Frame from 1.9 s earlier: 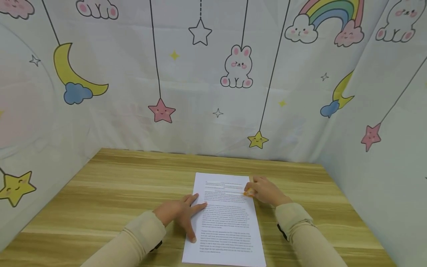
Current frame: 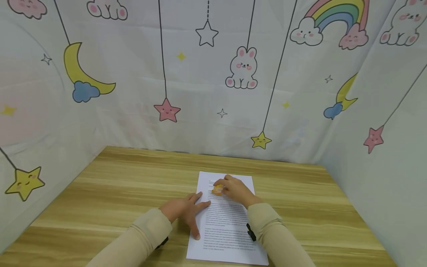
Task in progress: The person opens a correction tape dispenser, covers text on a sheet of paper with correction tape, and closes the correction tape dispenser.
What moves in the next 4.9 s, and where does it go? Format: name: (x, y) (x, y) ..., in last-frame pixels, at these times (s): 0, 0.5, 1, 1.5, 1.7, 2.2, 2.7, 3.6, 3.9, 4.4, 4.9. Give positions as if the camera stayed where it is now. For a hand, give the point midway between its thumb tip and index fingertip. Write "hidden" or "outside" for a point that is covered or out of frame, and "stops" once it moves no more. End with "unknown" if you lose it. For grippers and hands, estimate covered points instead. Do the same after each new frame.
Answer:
orange correction tape dispenser: (218, 190) (213, 191) (213, 191) (213, 191) (215, 191) (220, 191) (229, 192) (244, 190) (240, 193) (241, 193) (245, 194)
right hand: (214, 187) (209, 187) (210, 188) (210, 188) (211, 189) (216, 189) (225, 190) (240, 188) (236, 190) (237, 190) (241, 190)

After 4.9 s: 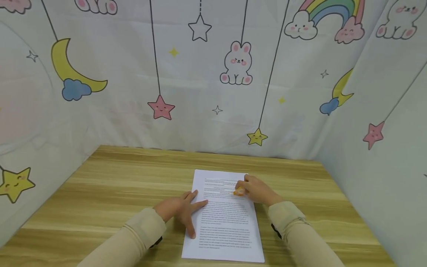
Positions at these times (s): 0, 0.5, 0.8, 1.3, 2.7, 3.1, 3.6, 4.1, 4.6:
orange correction tape dispenser: (240, 191) (247, 192) (249, 192) (250, 188) (223, 192) (223, 192) (224, 193) (228, 193) (234, 193)
right hand: (236, 188) (243, 189) (245, 189) (245, 186) (219, 189) (219, 190) (220, 190) (224, 190) (230, 190)

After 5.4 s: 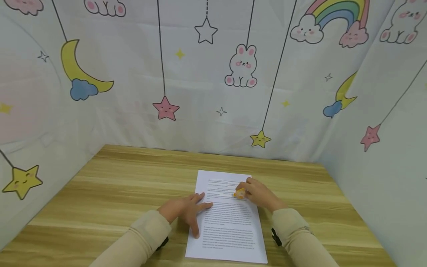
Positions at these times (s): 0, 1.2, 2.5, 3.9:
orange correction tape dispenser: (240, 194) (240, 195) (258, 191) (214, 194)
right hand: (237, 191) (237, 192) (251, 191) (210, 190)

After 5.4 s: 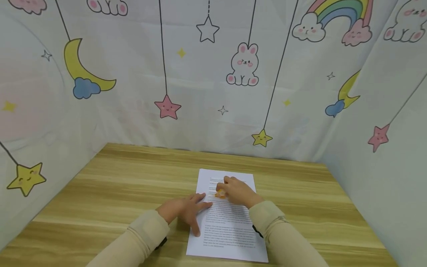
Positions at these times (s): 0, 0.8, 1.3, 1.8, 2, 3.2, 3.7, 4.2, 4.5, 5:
orange correction tape dispenser: (221, 194) (231, 194) (240, 191) (228, 198) (224, 198) (213, 198) (214, 198) (219, 198) (225, 199) (228, 194)
right hand: (218, 191) (228, 191) (236, 190) (225, 195) (220, 195) (211, 195) (212, 195) (216, 196) (220, 196) (225, 191)

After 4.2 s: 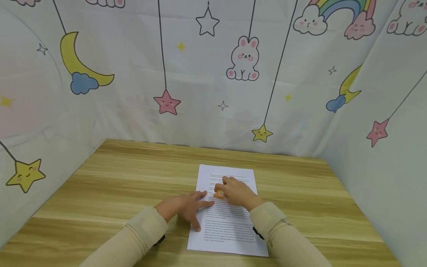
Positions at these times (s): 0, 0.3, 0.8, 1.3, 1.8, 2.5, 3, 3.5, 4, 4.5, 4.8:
orange correction tape dispenser: (220, 194) (225, 195) (228, 190) (240, 194) (238, 196) (238, 196) (243, 196) (255, 198) (251, 195) (234, 196) (227, 197)
right hand: (216, 192) (220, 192) (225, 187) (236, 191) (235, 192) (234, 193) (239, 194) (250, 195) (248, 193) (230, 193) (223, 193)

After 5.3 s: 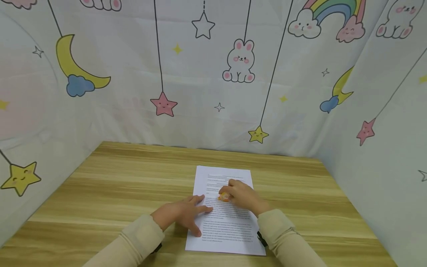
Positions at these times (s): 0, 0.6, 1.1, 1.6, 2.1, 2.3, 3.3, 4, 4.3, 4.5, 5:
orange correction tape dispenser: (225, 197) (225, 197) (231, 198) (237, 198) (239, 196) (239, 192) (214, 200) (212, 200) (214, 200) (217, 200) (225, 200)
right hand: (221, 193) (221, 194) (227, 195) (233, 196) (235, 194) (235, 190) (211, 196) (209, 197) (212, 197) (213, 198) (221, 199)

